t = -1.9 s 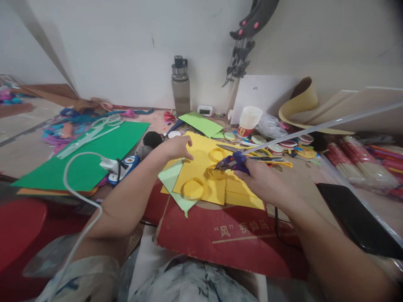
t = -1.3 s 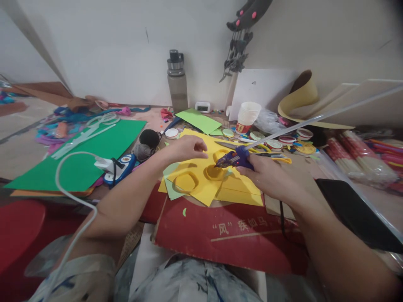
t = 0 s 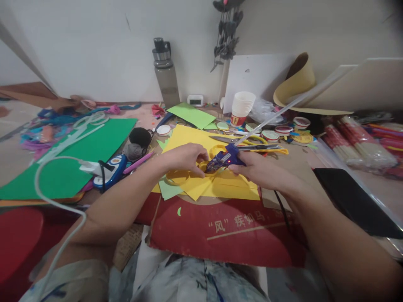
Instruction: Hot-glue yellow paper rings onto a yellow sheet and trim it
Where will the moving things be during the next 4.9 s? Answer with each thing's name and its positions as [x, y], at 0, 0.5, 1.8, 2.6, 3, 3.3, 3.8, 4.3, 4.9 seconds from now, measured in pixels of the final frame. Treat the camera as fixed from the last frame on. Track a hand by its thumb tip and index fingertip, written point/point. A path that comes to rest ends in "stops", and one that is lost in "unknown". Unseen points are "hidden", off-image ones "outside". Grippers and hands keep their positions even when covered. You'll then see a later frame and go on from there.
blue hot glue gun: [225, 158] [222, 156] [235, 152] [235, 153] [226, 158] [222, 158] [226, 156] [224, 154] [228, 155]
yellow paper sheet: [196, 178] [196, 179] [201, 175] [204, 162] stops
large yellow paper ring: [178, 176] [178, 176] hidden [179, 150] [179, 150] [179, 150] hidden hidden hidden
yellow paper ring: [217, 150] hidden hidden [228, 169] hidden hidden hidden hidden [224, 173]
pale green paper sheet: [167, 185] [167, 185] [169, 178] [165, 163] [165, 163] [165, 164] [170, 174] [171, 180] [171, 180]
left hand: [202, 176]/[205, 163] [203, 176]/[201, 165] [212, 176]/[207, 159] [209, 176]/[209, 155] [209, 177]/[209, 154] [209, 180]/[210, 159] [208, 166]/[209, 160] [203, 173]/[201, 162] [198, 175]/[196, 158]
right hand: [230, 166]/[232, 170] [225, 166]/[224, 166] [237, 161]/[239, 160] [238, 162]/[237, 162] [230, 167]/[229, 165] [223, 167]/[221, 164] [226, 165]/[225, 162] [225, 163]/[224, 162] [229, 165]/[231, 168]

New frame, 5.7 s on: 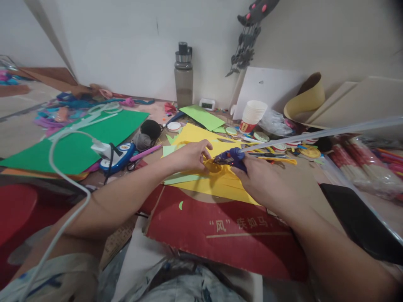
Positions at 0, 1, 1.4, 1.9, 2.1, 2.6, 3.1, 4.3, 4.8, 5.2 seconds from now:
blue hot glue gun: [232, 158] [240, 156] [239, 156] [238, 157] [242, 155] [241, 155] [241, 155] [241, 148] [273, 151] [263, 135]
yellow paper sheet: [205, 162] [209, 160] [209, 160] [216, 165] [216, 164] [215, 166] [217, 166] [217, 161] stops
large yellow paper ring: [183, 142] [189, 143] [189, 143] [204, 141] [205, 140] [205, 141] [208, 141] [203, 140] [206, 139] [209, 141]
yellow paper ring: hidden [233, 173] [232, 173] [234, 182] [234, 182] [234, 184] stops
left hand: [208, 174]/[212, 152] [206, 170]/[213, 150] [213, 176]/[217, 149] [210, 175]/[220, 151] [209, 174]/[220, 151] [218, 174]/[222, 154] [219, 173]/[220, 152] [199, 140]/[198, 141] [207, 143]/[205, 135] [211, 151]/[209, 133]
right hand: [233, 166]/[233, 164] [240, 165]/[241, 167] [238, 166]/[240, 169] [239, 166]/[239, 170] [244, 164]/[242, 165] [242, 163]/[244, 167] [241, 163]/[241, 164] [238, 160]/[239, 157] [256, 156]/[260, 148] [247, 139]/[251, 141]

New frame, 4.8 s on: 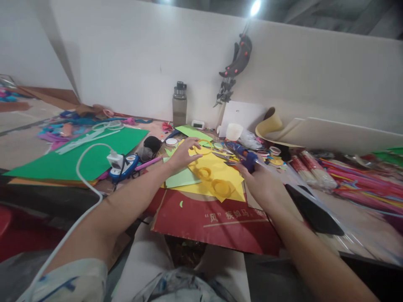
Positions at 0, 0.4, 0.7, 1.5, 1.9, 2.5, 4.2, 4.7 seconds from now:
blue hot glue gun: [247, 158] [240, 148] [241, 152] [239, 153] [239, 154] [249, 144] [256, 140] [259, 139]
yellow paper sheet: [212, 170] [211, 170] [211, 172] [212, 177] [212, 177] [215, 175] [215, 181] [214, 182]
large yellow paper ring: [200, 152] [202, 153] [201, 161] [200, 170] [197, 169] [201, 160] [226, 169] [231, 175]
small yellow paper ring: [204, 173] [204, 173] [203, 174] [210, 185] [211, 185] [208, 181] [209, 185] [206, 185]
yellow paper ring: [221, 187] [220, 186] [218, 186] [232, 189] [233, 191] [229, 193] stops
pale green paper sheet: [181, 175] [181, 175] [181, 175] [181, 175] [181, 175] [181, 175] [186, 162] [185, 160]
left hand: [201, 155]/[199, 148] [204, 161]/[202, 147] [202, 156]/[200, 149] [200, 177]/[204, 163] [197, 176]/[204, 165] [199, 166]/[204, 152] [223, 176]/[232, 162] [222, 179]/[229, 168]
right hand: [236, 162]/[239, 156] [230, 151]/[233, 153] [231, 154]/[234, 155] [230, 156]/[231, 158] [230, 157]/[232, 157] [241, 150]/[244, 153] [247, 147]/[248, 150] [249, 145]/[250, 147]

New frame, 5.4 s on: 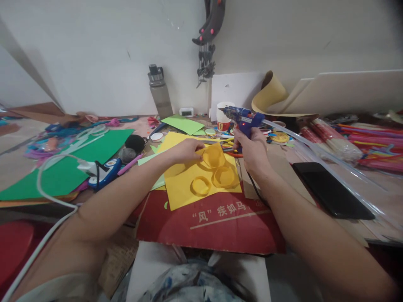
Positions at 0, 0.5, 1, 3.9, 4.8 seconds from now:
blue hot glue gun: [244, 119] [239, 124] [225, 139] [228, 142] [228, 139]
large yellow paper ring: [212, 156] [192, 158] [192, 157] hidden [181, 149]
small yellow paper ring: [200, 186] [206, 178] [205, 177] [210, 171] [204, 166]
yellow paper ring: [225, 176] [211, 160] [209, 160] [211, 153] [206, 147]
pale green paper sheet: [153, 169] [158, 176] [144, 164] stops
left hand: [200, 159]/[203, 156] [184, 162]/[177, 155] [195, 164]/[195, 148] [210, 161]/[212, 145] [209, 153]/[212, 132]
right hand: [233, 129]/[238, 132] [228, 134]/[232, 135] [215, 146]/[220, 147] stops

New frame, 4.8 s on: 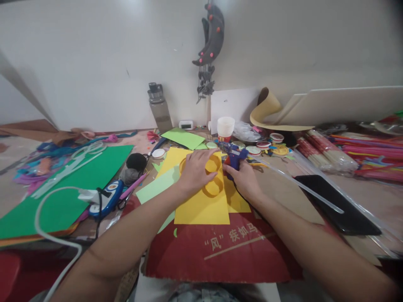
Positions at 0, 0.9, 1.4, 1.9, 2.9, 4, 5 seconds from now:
blue hot glue gun: [234, 156] [234, 157] [235, 156] [232, 161] [226, 164] [226, 164] [222, 167]
large yellow paper ring: [186, 168] [188, 175] [188, 179] [189, 178] [193, 173] stops
yellow paper ring: [212, 165] [213, 165] [210, 173] stops
left hand: [215, 171]/[217, 150] [217, 172]/[216, 151] [206, 161]/[203, 157] [188, 193]/[194, 168] [197, 186]/[198, 166] [194, 185]/[199, 168] [194, 186]/[201, 165]
right hand: [223, 165]/[226, 163] [222, 167]/[226, 162] [225, 163]/[229, 164] [222, 168]/[225, 172] [218, 173]/[219, 170] [219, 173]/[219, 167] [218, 175]/[221, 173]

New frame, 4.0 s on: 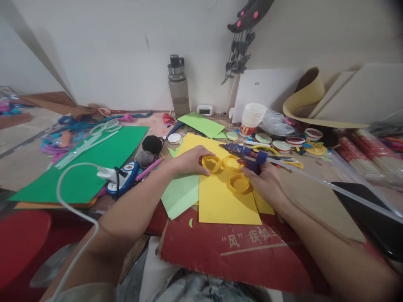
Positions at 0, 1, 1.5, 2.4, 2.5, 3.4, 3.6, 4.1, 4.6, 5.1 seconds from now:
blue hot glue gun: [251, 157] [246, 160] [246, 161] [241, 161] [241, 161] [242, 163] [241, 164] [245, 161] [243, 162] [241, 163]
right hand: [241, 166]/[241, 159] [241, 168]/[242, 166] [241, 170]/[241, 167] [241, 169]/[240, 162] [241, 169]/[241, 162] [240, 171]/[237, 164] [240, 171]/[237, 165] [242, 171]/[240, 166] [241, 171]/[240, 166] [240, 171]/[237, 164]

